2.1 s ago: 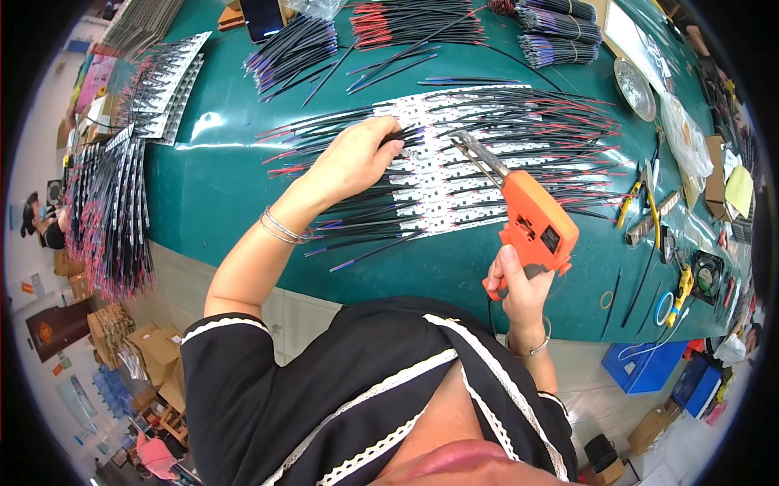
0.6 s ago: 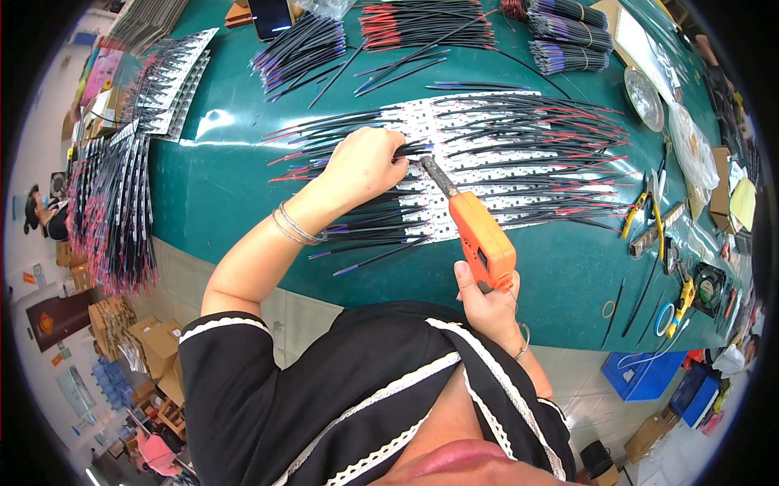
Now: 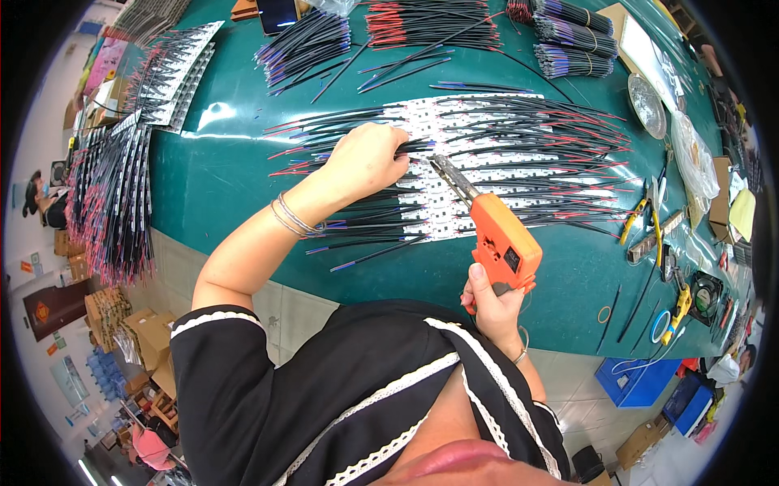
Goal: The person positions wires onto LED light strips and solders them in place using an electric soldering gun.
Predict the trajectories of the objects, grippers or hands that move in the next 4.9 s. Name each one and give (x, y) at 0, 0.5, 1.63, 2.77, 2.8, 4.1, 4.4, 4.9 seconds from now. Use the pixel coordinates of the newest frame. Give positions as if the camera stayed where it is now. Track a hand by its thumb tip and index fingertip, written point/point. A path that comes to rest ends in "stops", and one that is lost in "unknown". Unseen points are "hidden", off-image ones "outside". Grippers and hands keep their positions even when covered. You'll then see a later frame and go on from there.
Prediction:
orange soldering gun: (502, 238) (496, 237) (544, 233) (527, 226) (524, 226) (482, 232) (506, 232) (502, 232)
right hand: (475, 264)/(477, 250) (471, 261)/(472, 261) (518, 256)/(514, 244) (503, 252)/(498, 259) (499, 253)/(495, 264) (461, 259)/(469, 243) (480, 257)/(482, 248) (478, 257)/(477, 255)

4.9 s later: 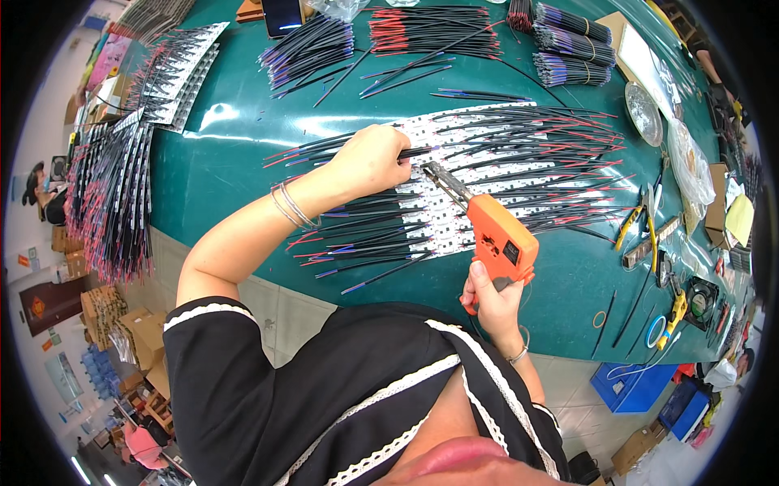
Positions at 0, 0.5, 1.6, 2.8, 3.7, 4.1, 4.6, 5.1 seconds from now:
orange soldering gun: (499, 237) (488, 239) (520, 211) (487, 217) (494, 218) (479, 220) (503, 219) (496, 220)
small bunch of black wires with blue tips: (408, 153) (410, 155) (385, 137) (396, 143) stops
left hand: (406, 162)/(397, 157) (404, 163)/(397, 159) (397, 148)/(391, 141) (400, 149)/(387, 144) (400, 149)/(391, 144) stops
right hand: (475, 261)/(475, 260) (465, 264)/(469, 261) (493, 236)/(491, 228) (463, 243)/(467, 233) (471, 243)/(473, 240) (458, 248)/(466, 230) (480, 242)/(478, 238) (474, 244)/(472, 246)

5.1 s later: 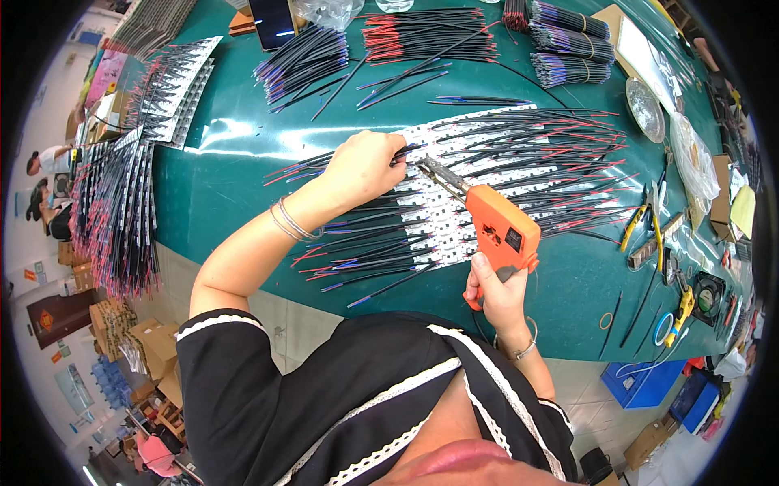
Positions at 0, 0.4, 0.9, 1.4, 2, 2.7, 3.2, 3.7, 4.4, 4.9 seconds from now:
orange soldering gun: (499, 228) (492, 235) (516, 222) (532, 204) (527, 213) (500, 220) (500, 221) (539, 196) (556, 179) (544, 178)
small bunch of black wires with blue tips: (400, 152) (405, 155) (408, 148) (411, 143) (405, 147) (398, 153) (397, 151) (396, 150) (303, 42) (349, 70)
left hand: (402, 161)/(395, 156) (402, 163)/(396, 159) (406, 165)/(402, 160) (414, 157)/(406, 151) (415, 164)/(407, 160) (405, 166)/(394, 163) (405, 163)/(391, 161) (405, 163)/(389, 160) (312, 41)/(323, 43) (369, 72)/(371, 64)
right hand: (477, 254)/(476, 256) (468, 262)/(471, 249) (491, 246)/(490, 247) (512, 228)/(509, 213) (505, 238)/(502, 240) (479, 250)/(479, 247) (477, 249)/(478, 253) (511, 223)/(507, 214) (526, 205)/(522, 192) (514, 204)/(511, 206)

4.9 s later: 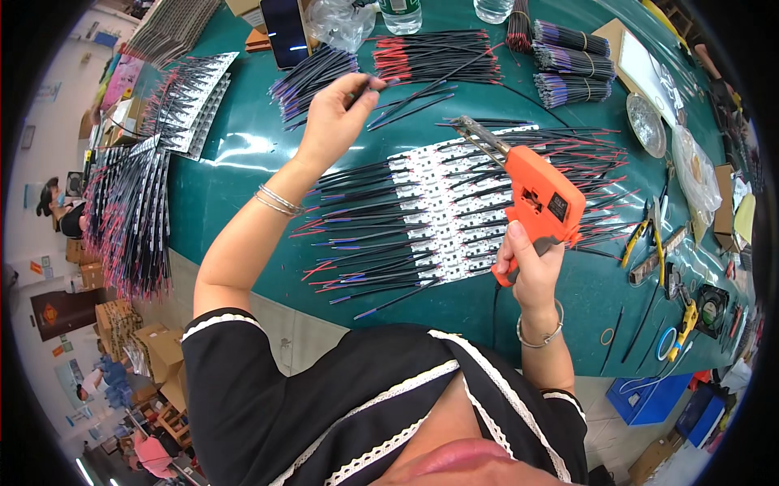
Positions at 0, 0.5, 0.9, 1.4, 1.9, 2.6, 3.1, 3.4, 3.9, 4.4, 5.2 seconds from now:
orange soldering gun: (543, 197) (507, 223) (497, 224) (486, 227) (505, 226) (496, 231) (507, 229) (522, 208) (512, 202) (496, 208) (489, 211)
small bunch of black wires with blue tips: (359, 92) (395, 164) (399, 165) (403, 165) (405, 164) (407, 168) (408, 168) (394, 167) (386, 147) (393, 151) (398, 148)
left hand: (378, 95)/(380, 87) (400, 167)/(396, 163) (404, 169)/(399, 165) (404, 169)/(400, 164) (402, 169)/(399, 164) (404, 172)/(402, 167) (404, 174)/(401, 168) (400, 174)/(400, 163) (395, 150)/(392, 142) (399, 157)/(396, 151) (398, 154)/(393, 151)
right hand: (514, 223)/(511, 225) (487, 249)/(486, 248) (479, 248)/(478, 254) (467, 255)/(473, 245) (484, 250)/(482, 252) (475, 255)/(476, 259) (483, 253)/(485, 252) (500, 232)/(497, 231) (489, 227)/(490, 224) (475, 234)/(478, 236) (468, 240)/(474, 231)

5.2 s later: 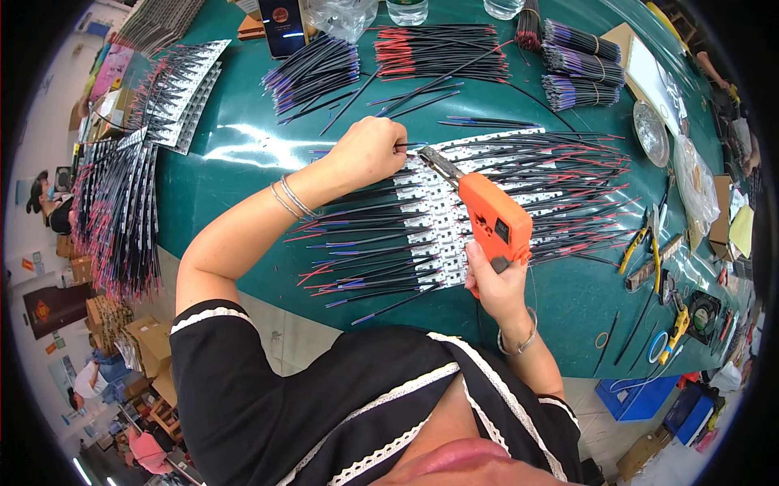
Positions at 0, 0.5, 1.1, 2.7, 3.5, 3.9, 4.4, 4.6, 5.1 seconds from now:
orange soldering gun: (493, 216) (483, 219) (507, 220) (631, 285) (642, 377) (561, 391) (547, 374) (544, 362) (535, 351)
small bunch of black wires with blue tips: (399, 146) (402, 146) (404, 146) (402, 145) (440, 106) (453, 124) (457, 134) (460, 141) (465, 153)
left hand: (399, 152)/(394, 149) (401, 152)/(395, 149) (400, 152)/(396, 148) (400, 153)/(392, 147) (436, 118)/(426, 113) (470, 116)/(463, 125) (479, 131)/(466, 142) (483, 135)/(476, 146) (493, 150)/(480, 163)
right hand: (470, 245)/(476, 236) (462, 246)/(467, 237) (482, 246)/(481, 246) (600, 296)/(611, 272) (623, 372)/(637, 379) (535, 391)/(560, 389) (521, 376)/(547, 371) (515, 367)/(541, 361) (508, 357)/(536, 350)

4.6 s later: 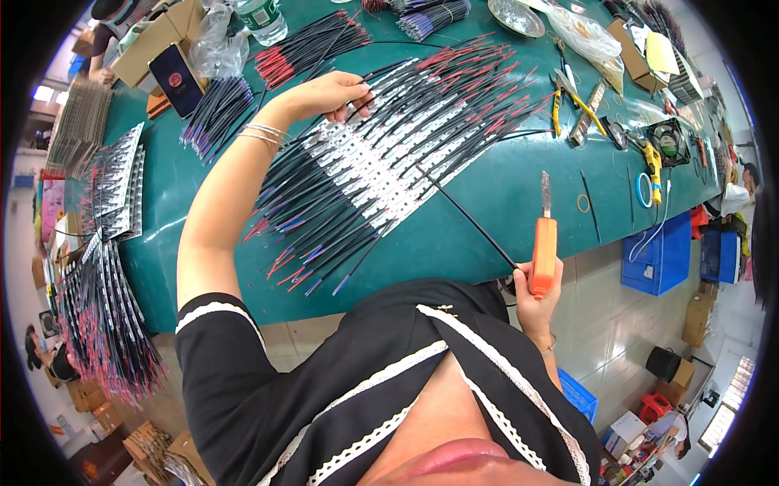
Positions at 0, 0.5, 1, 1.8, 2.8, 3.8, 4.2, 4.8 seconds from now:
orange soldering gun: (543, 252) (525, 242) (533, 229) (499, 215) (612, 183) (628, 139) (495, 102) (492, 104)
small bunch of black wires with blue tips: (353, 104) (362, 111) (367, 108) (334, 113) hidden (334, 185) (339, 177) (319, 153)
left hand: (367, 88)/(369, 103) (382, 96)/(378, 113) (393, 98)/(388, 112) (354, 93)/(355, 112) (377, 104)/(393, 110) (302, 144)/(324, 147) (311, 142)/(334, 142) (279, 129)/(300, 125)
right hand: (519, 272)/(539, 252) (505, 264)/(525, 240) (492, 253)/(512, 235) (468, 248)/(488, 221) (591, 200)/(612, 193) (622, 156)/(602, 134) (495, 118)/(465, 105) (487, 122)/(462, 108)

